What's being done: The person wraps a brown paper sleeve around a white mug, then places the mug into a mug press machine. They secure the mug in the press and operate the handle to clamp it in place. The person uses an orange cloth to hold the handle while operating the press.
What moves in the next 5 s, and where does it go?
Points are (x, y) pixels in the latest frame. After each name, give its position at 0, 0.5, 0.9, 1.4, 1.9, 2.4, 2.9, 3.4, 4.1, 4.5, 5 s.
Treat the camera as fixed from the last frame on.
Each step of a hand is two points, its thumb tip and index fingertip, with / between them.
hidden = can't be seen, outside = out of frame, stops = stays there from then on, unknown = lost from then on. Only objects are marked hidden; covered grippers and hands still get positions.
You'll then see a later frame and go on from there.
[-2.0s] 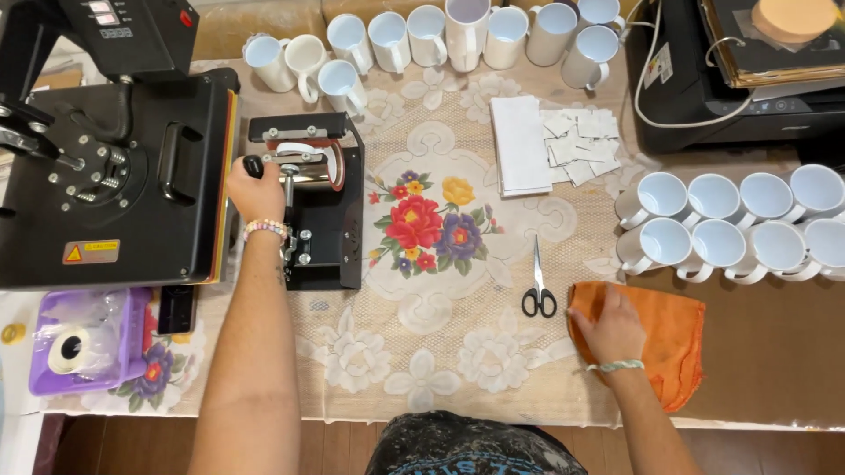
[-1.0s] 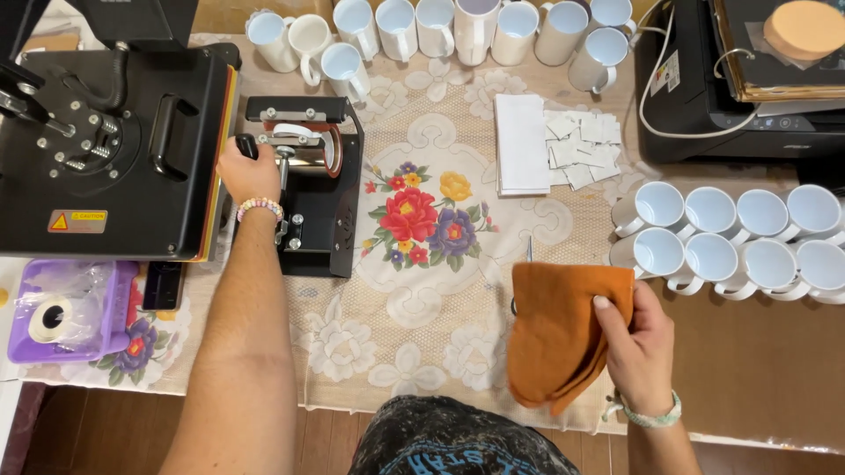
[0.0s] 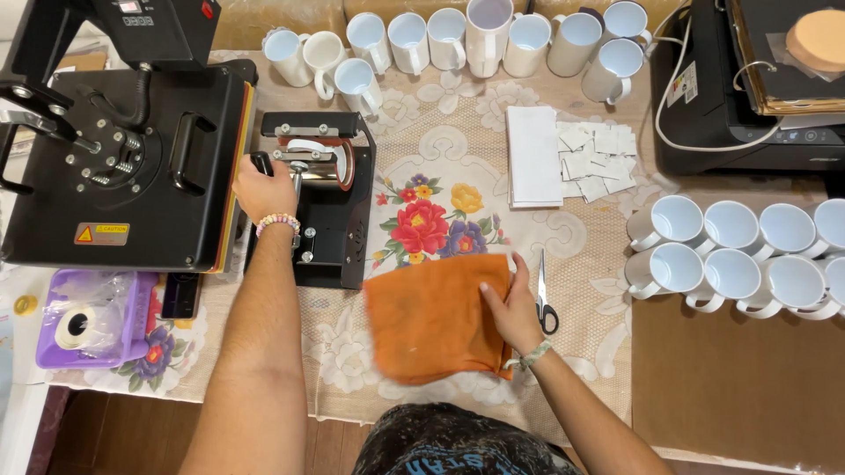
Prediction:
left hand: (274, 164)/(268, 171) (273, 163)/(267, 169) (273, 162)/(264, 169) (280, 160)/(273, 167) (284, 163)/(282, 158) (287, 163)/(275, 149) (286, 165)/(276, 153) stops
right hand: (483, 284)/(515, 256) (497, 331)/(501, 300) (415, 340)/(414, 299) (417, 308)/(441, 281) (408, 305)/(436, 272) (403, 307)/(434, 273) (415, 303)/(434, 273) stops

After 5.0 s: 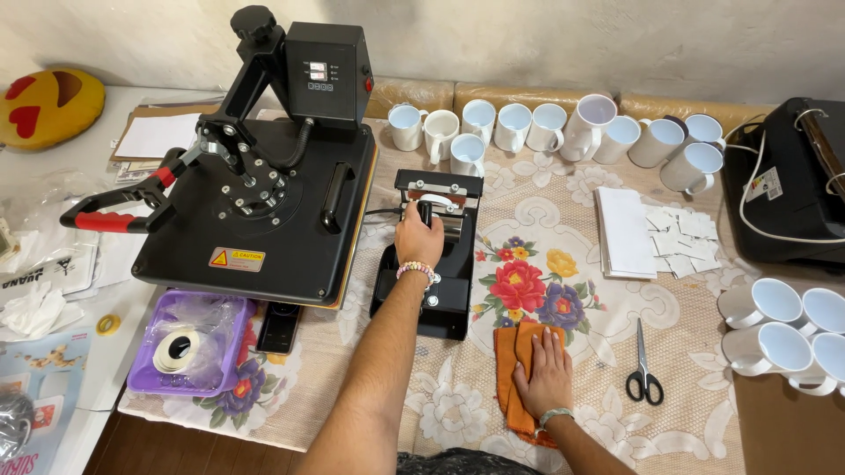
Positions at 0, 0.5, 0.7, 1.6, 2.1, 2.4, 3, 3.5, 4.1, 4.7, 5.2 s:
right hand: (517, 362)/(535, 334) (516, 362)/(534, 335) (517, 362)/(535, 335) (526, 360)/(531, 361) (581, 326)/(546, 336) (549, 357)/(567, 348) (559, 340)/(560, 367) (543, 350)/(550, 353) (541, 350)/(553, 363) stops

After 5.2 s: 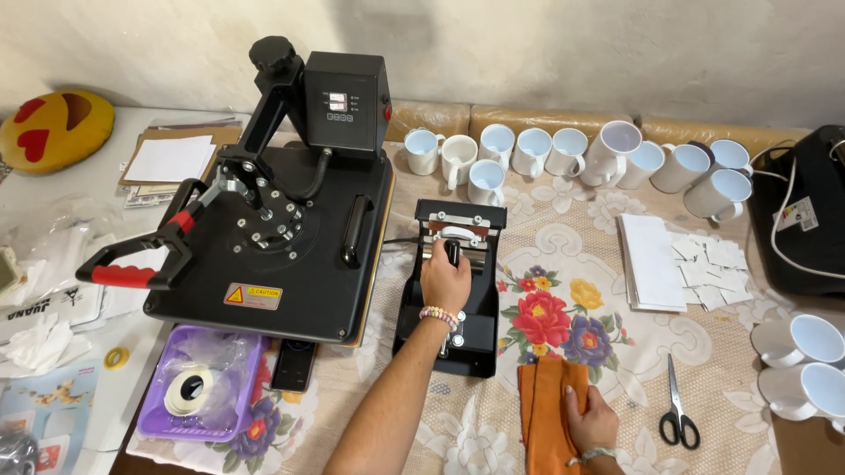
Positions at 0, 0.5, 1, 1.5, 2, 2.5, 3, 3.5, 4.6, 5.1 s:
orange cloth: (553, 417) (554, 408) (553, 404) (553, 403) (551, 403) (551, 407) (554, 390) (488, 325) (473, 321) (474, 321)
right hand: (569, 389)/(582, 400) (569, 390)/(582, 403) (570, 391)/(580, 402) (569, 392)/(580, 400) (567, 391)/(576, 395) (566, 388)/(578, 398) (578, 361)/(575, 370) (454, 351)/(467, 339) (484, 317)/(493, 328) (481, 300)/(500, 314)

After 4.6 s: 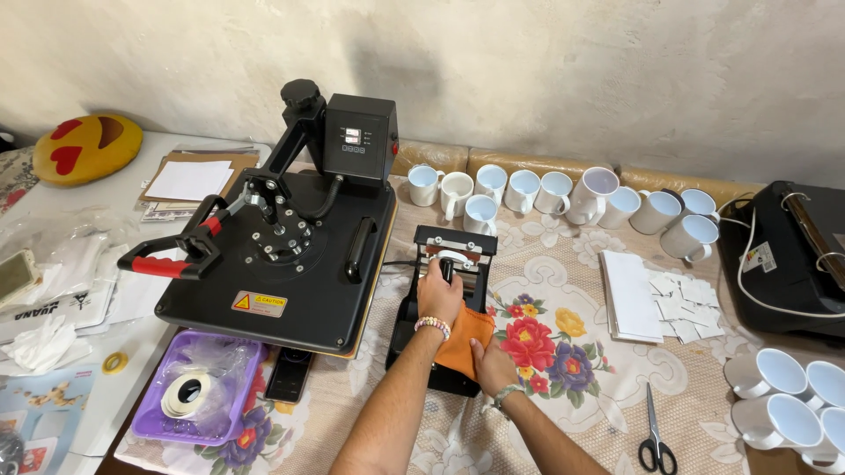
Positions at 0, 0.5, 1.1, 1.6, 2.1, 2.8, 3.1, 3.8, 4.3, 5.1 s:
left hand: (454, 274)/(439, 259) (456, 276)/(446, 265) (454, 273)/(436, 257) (451, 273)/(443, 270) (448, 272)/(443, 273) (453, 274)/(440, 276) (451, 276)/(443, 283) (457, 276)/(445, 272) (458, 278)/(448, 282) (454, 276)/(446, 282)
right hand: (473, 337)/(482, 350) (471, 320)/(489, 337) (478, 319)/(489, 335) (476, 320)/(487, 334) (475, 321)/(484, 332) (477, 322)/(486, 319) stops

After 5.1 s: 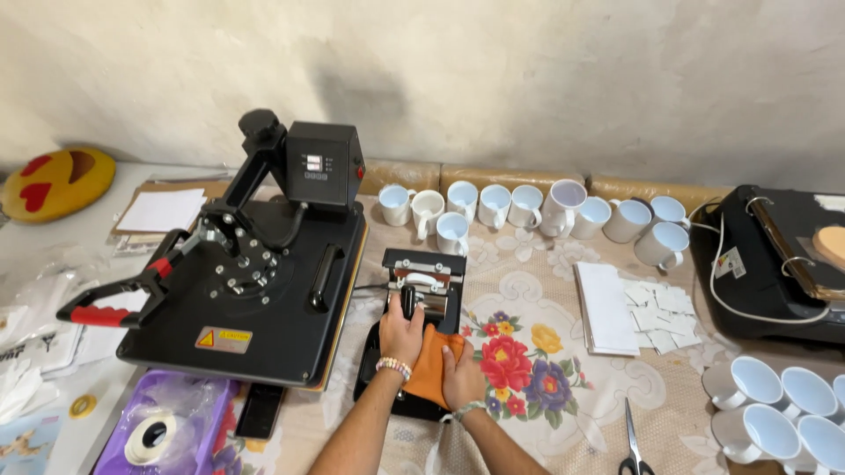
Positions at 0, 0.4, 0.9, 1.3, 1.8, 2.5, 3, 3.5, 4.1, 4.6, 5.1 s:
left hand: (419, 304)/(413, 309) (419, 305)/(412, 309) (420, 306)/(409, 304) (420, 306)/(412, 309) (419, 306)/(407, 298) (418, 306)/(410, 308) (418, 306)/(409, 309) (419, 306)/(410, 308) (419, 305)/(409, 306) (421, 308)/(409, 306) (423, 288)/(419, 288)
right hand: (448, 346)/(461, 341) (448, 347)/(461, 341) (448, 347)/(463, 343) (449, 347)/(463, 343) (448, 347)/(488, 331) (448, 347)/(452, 338) stops

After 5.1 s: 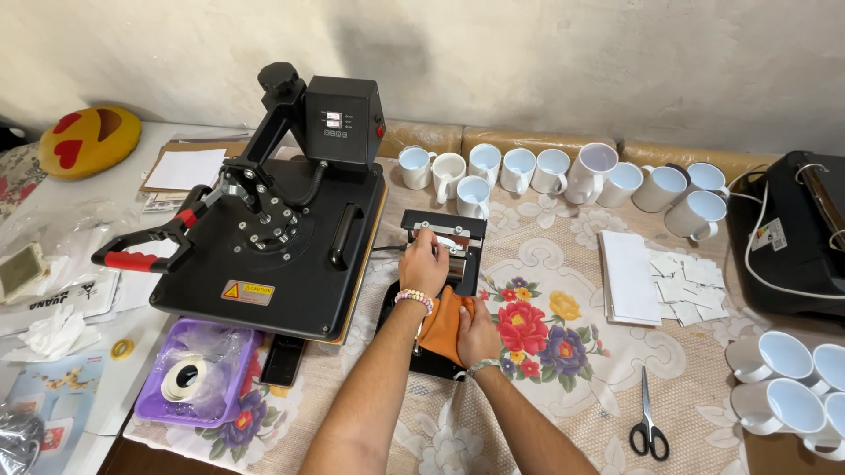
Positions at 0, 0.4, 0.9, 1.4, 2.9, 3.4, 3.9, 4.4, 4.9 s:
right hand: (462, 307)/(468, 299) (462, 307)/(467, 298) (462, 305)/(467, 297) (460, 307)/(467, 298) (461, 307)/(470, 297) (462, 307)/(473, 298) (461, 307)/(491, 292) (462, 308)/(475, 298) (462, 308)/(475, 299)

